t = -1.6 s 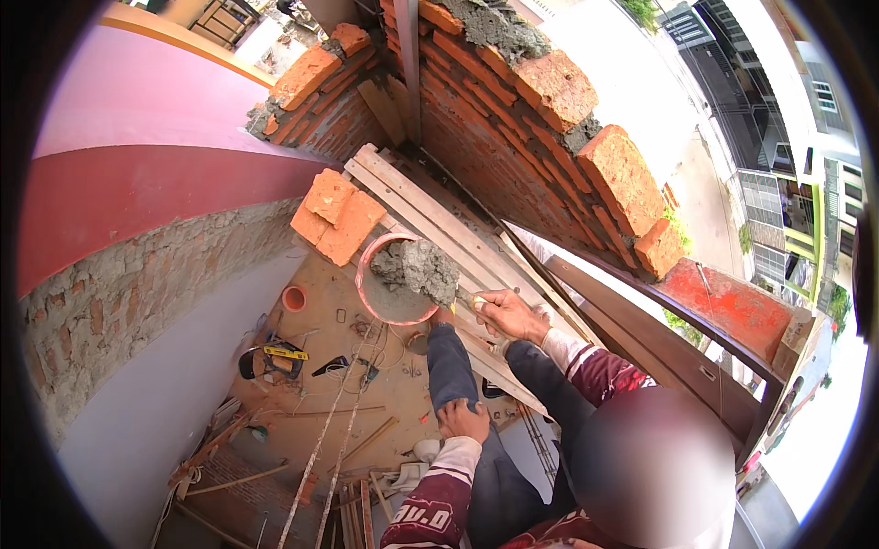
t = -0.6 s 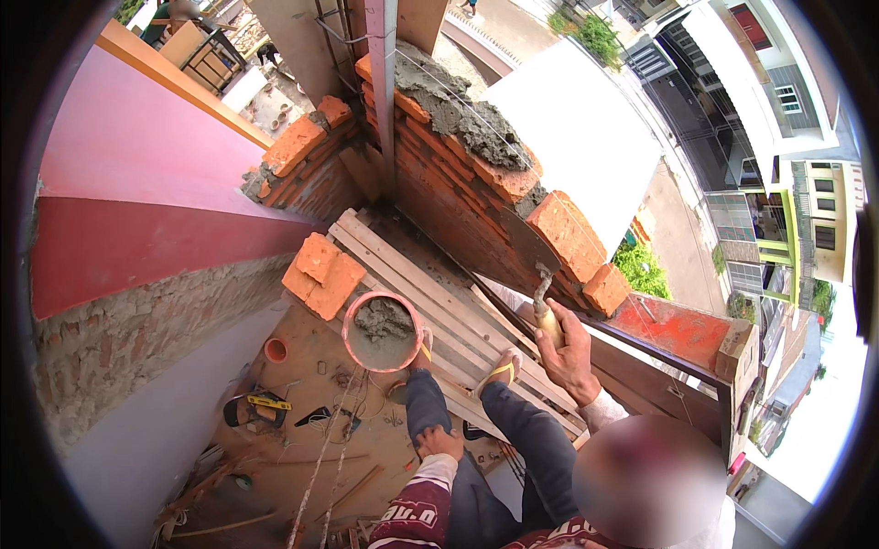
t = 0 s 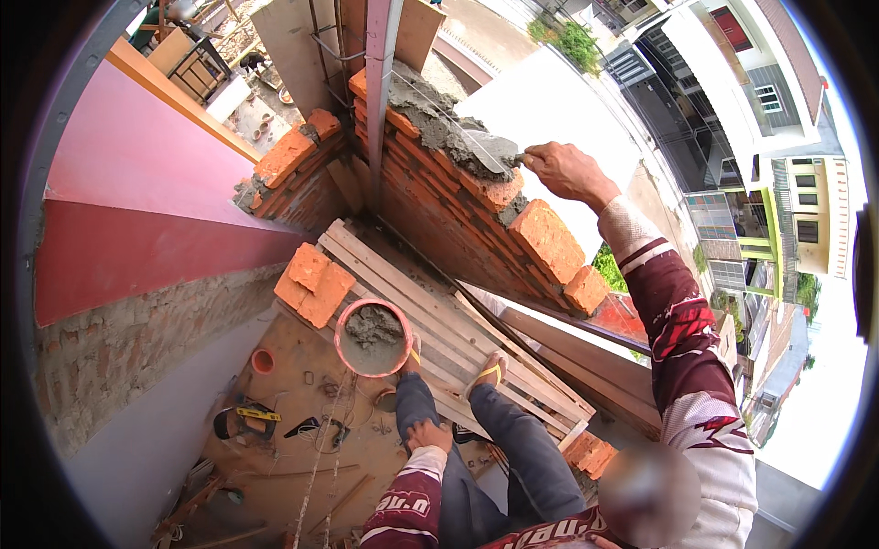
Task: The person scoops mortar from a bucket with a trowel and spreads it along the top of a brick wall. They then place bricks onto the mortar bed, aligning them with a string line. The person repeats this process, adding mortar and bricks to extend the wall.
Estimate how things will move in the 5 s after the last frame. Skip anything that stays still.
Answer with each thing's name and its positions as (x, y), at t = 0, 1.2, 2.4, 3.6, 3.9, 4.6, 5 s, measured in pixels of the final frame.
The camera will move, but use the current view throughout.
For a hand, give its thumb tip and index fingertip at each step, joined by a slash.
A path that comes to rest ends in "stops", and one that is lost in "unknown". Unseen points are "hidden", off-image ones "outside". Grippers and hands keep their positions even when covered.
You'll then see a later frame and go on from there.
wooden-handled metal trowel: (504, 155) (467, 105) (492, 269) (453, 342) (460, 334) (410, 401) (438, 352)
orange-pink plastic mortar bucket: (374, 338) (374, 338) (374, 338) (403, 332) (403, 338) (382, 371) (406, 347)
left hand: (443, 426)/(430, 425) (441, 431)/(429, 430) (368, 387)/(359, 387) (397, 335)/(391, 334) (386, 356)/(379, 358) (350, 388)/(337, 396) (371, 380)/(366, 388)
right hand: (529, 158)/(530, 163) (501, 93)/(503, 114) (482, 312)/(488, 304) (468, 372)/(469, 355) (486, 362)/(483, 349) (449, 421)/(446, 410) (454, 378)/(453, 359)

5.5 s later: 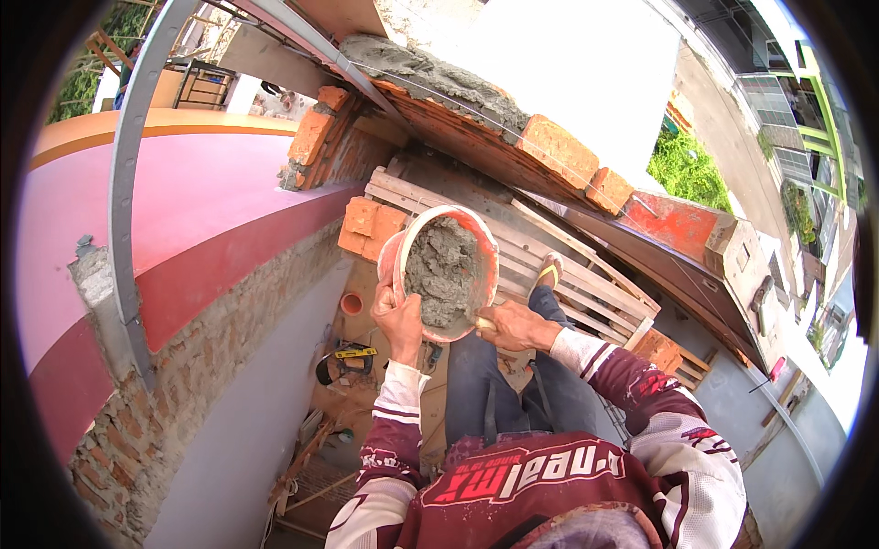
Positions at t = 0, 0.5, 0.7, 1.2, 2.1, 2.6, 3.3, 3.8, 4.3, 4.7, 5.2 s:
wooden-handled metal trowel: (463, 307) (500, 277) (477, 323) (534, 306) (567, 332) (516, 300) (385, 57) (361, 49) (452, 70) (388, 153) (350, 97)
orange-pink plastic mortar bucket: (442, 273) (450, 281) (458, 286) (489, 300) (537, 309) (466, 275) (359, 289) (371, 286) (369, 283) (365, 290) (372, 296)
left hand: (411, 297)/(405, 303) (414, 308)/(402, 319) (422, 309)/(412, 319) (442, 326)/(435, 337) (490, 329)/(484, 345) (425, 303)/(417, 304) (352, 329)/(340, 343) (361, 327)/(352, 337) (355, 326)/(345, 336) (352, 332)/(342, 341) (357, 337)/(343, 320)
right hand: (483, 333)/(479, 320) (539, 328)/(526, 301) (504, 344)/(495, 324) (570, 354)/(561, 329) (596, 357)/(602, 348) (563, 329)/(555, 308) (399, 60)/(405, 55) (387, 49)/(401, 46) (471, 75)/(494, 81) (392, 193)/(408, 175) (352, 120)/(366, 116)

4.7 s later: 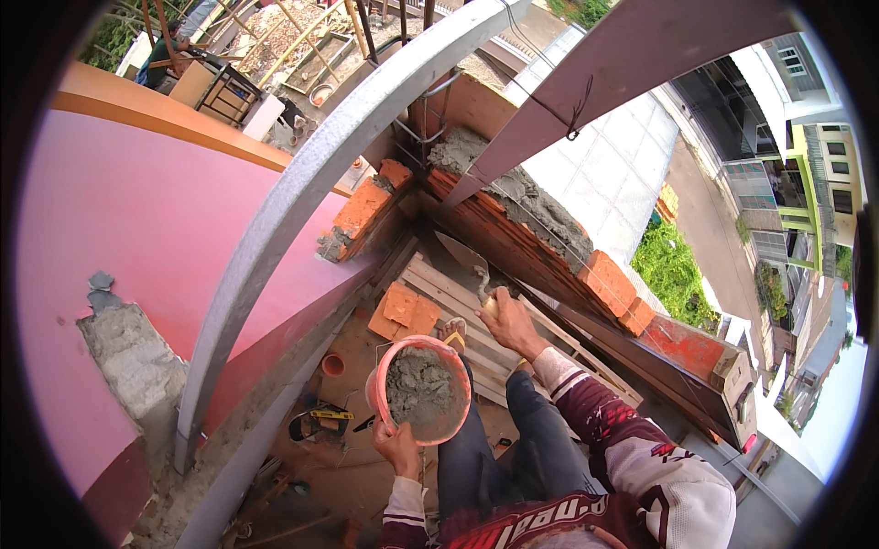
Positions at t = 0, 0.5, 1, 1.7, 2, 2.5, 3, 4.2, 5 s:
wooden-handled metal trowel: (477, 269) (437, 193) (442, 187) (511, 250) (505, 352) (512, 381) (533, 404) (555, 379) (551, 385)
orange-pink plastic mortar bucket: (420, 390) (425, 395) (427, 377) (428, 352) (446, 349) (497, 348) (534, 373) (550, 362) (553, 363)
left hand: (404, 428)/(394, 437) (409, 433)/(394, 416) (410, 411)/(403, 404) (409, 386)/(399, 395) (425, 376)/(417, 384) (462, 364)/(464, 360) (500, 388)/(504, 372) (526, 383)/(519, 390) (530, 380)/(521, 388)
right hand: (478, 311)/(492, 295) (437, 219)/(447, 217) (442, 216)/(452, 213) (528, 277)/(522, 288) (533, 378)/(534, 372) (529, 408)/(527, 395) (550, 427)/(546, 417) (577, 393)/(573, 385) (567, 399)/(563, 391)

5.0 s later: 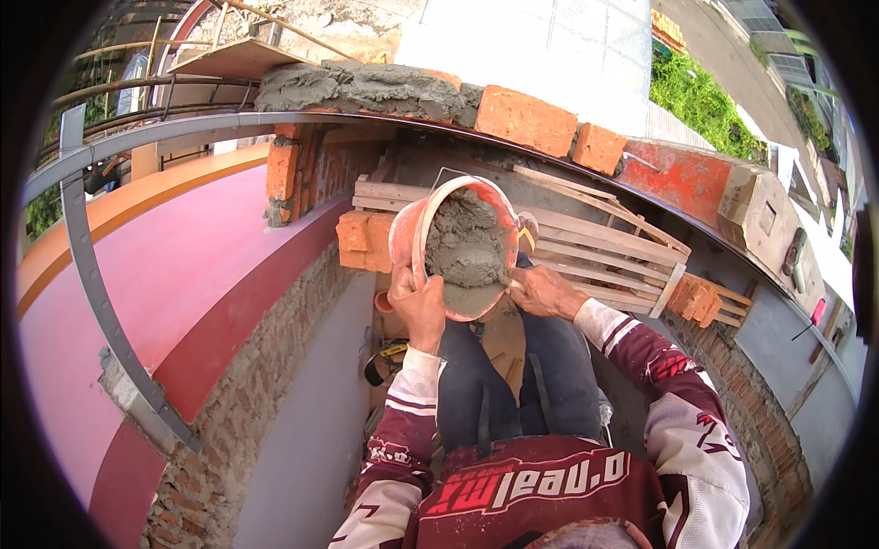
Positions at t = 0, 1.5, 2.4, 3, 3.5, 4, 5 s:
wooden-handled metal trowel: (489, 272) (507, 138) (483, 147) (459, 145) (434, 131) (413, 136) (517, 129)
orange-pink plastic mortar bucket: (460, 248) (424, 301) (370, 285) (364, 288) (364, 280) stops
left hand: (434, 278)/(420, 291) (407, 341)/(399, 344) (350, 323)/(340, 328) (340, 323)/(332, 324) (341, 315)/(331, 317) (335, 316)/(325, 321) (338, 317)/(327, 323)
right hand: (515, 286)/(513, 275) (485, 194)/(500, 175) (450, 178)/(468, 171) (440, 175)/(450, 170) (417, 166)/(432, 160) (410, 169)/(409, 173) (498, 167)/(520, 150)

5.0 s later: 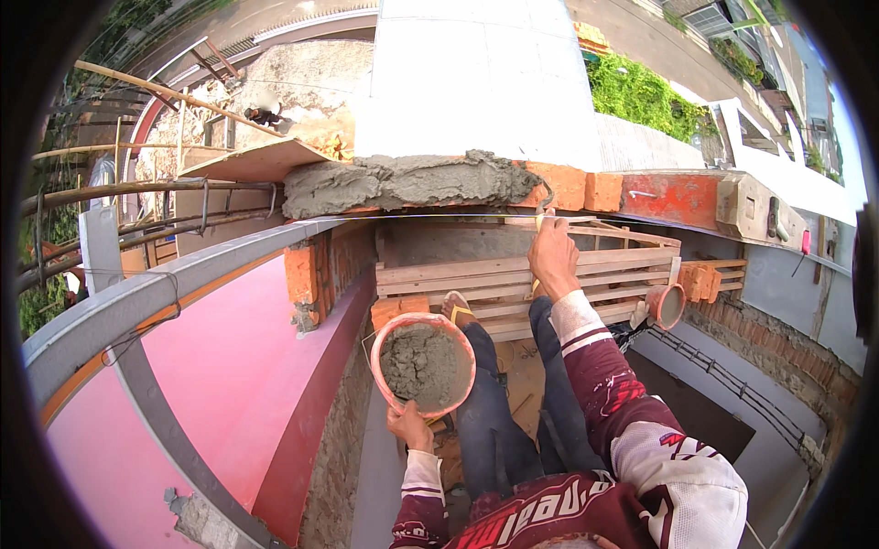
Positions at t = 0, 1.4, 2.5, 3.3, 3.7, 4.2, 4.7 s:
wooden-handled metal trowel: (545, 196) (524, 312) (603, 274) (570, 311) (586, 288) (559, 343) (602, 295)
orange-pink plastic mortar bucket: (423, 365) (472, 325) (534, 347) (550, 302) (571, 304) (559, 312) (570, 297)
left hand: (412, 404)/(405, 412) (456, 362)/(445, 355) (518, 378)/(506, 363) (522, 333)/(519, 320) (544, 328)/(545, 336) (534, 334)/(535, 317) (544, 321)/(544, 305)
right hand: (538, 234)/(550, 214) (557, 333)/(554, 318) (627, 299)/(624, 291) (587, 332)/(586, 317) (597, 313)/(596, 303) (580, 369)/(576, 355) (612, 331)/(609, 316)

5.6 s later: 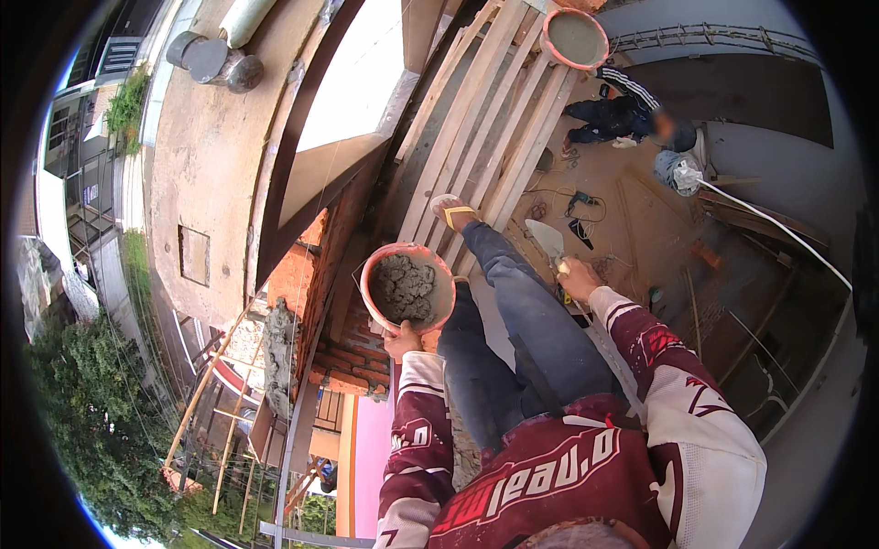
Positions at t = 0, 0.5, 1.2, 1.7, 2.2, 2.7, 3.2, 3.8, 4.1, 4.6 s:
wooden-handled metal trowel: (551, 247) (548, 248) (529, 252) (315, 366) (293, 400) (302, 346) (311, 372) (299, 402) (297, 378) (319, 371)
orange-pink plastic mortar bucket: (408, 290) (438, 233) (398, 292) (392, 355) (426, 375) (434, 370) (434, 377) (431, 377) (431, 376) (420, 377)
left hand: (404, 323)/(392, 326) (425, 270)/(419, 274) (407, 318)/(395, 322) (405, 377)/(406, 380) (441, 394)/(447, 395) (453, 392)/(455, 390) (452, 398)/(455, 399) (451, 398)/(453, 400) (450, 397)/(453, 397) (438, 399)/(441, 402)
right hand: (558, 276)/(563, 260) (557, 276)/(559, 262) (540, 284)/(540, 262) (348, 384)/(339, 362) (323, 422)/(317, 400) (333, 362)/(338, 353) (330, 382)/(328, 363) (331, 411)/(311, 395) (328, 392)/(309, 373) (356, 382)/(337, 370)

